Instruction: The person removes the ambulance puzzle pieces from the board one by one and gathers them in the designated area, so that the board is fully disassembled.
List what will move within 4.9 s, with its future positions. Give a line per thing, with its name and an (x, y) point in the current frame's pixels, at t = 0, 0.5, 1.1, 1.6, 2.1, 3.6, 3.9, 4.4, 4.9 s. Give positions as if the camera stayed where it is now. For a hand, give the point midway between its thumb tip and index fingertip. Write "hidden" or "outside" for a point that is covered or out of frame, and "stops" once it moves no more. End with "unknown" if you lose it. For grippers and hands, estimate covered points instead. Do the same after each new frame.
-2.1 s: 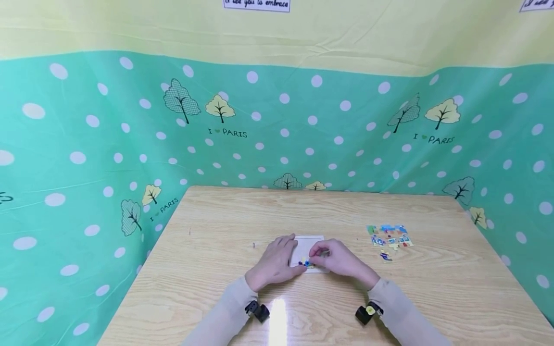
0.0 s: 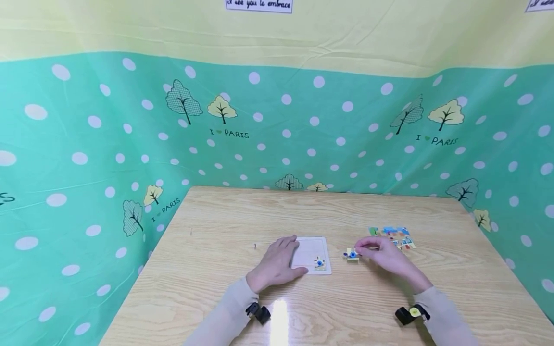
ambulance puzzle edge piece with blue wheel: (351, 255) (372, 252) (397, 251) (403, 256) (403, 257) hidden (404, 257) stops
right hand: (353, 251) (374, 247) (402, 247) (407, 251) (406, 251) (358, 253) (349, 254) (338, 254) (327, 256)

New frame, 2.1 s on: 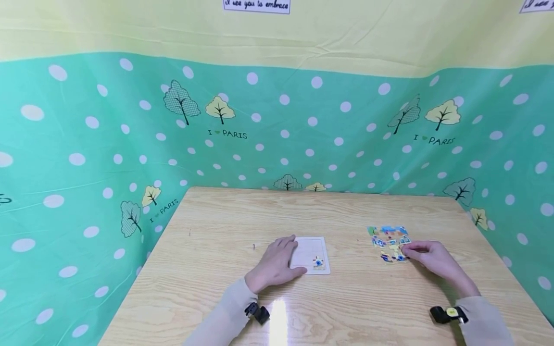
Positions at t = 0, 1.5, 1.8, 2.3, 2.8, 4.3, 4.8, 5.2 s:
ambulance puzzle corner piece with blue wheel: (319, 262) (319, 262) (319, 262) (319, 262) (319, 262) (317, 263) (323, 261) (335, 257)
right hand: (404, 250) (356, 253) (348, 253) (336, 254) (326, 256) (316, 259) (321, 256) (334, 252)

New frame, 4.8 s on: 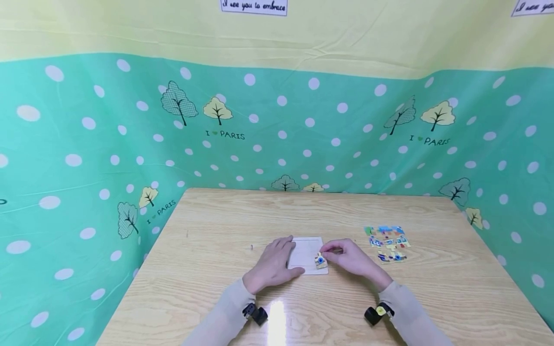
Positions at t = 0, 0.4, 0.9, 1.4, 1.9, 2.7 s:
ambulance puzzle corner piece with blue wheel: (320, 260) (333, 257) (353, 254) (371, 252) (387, 250) hidden
right hand: (319, 256) (332, 252) (352, 248) (370, 246) (388, 245) unknown

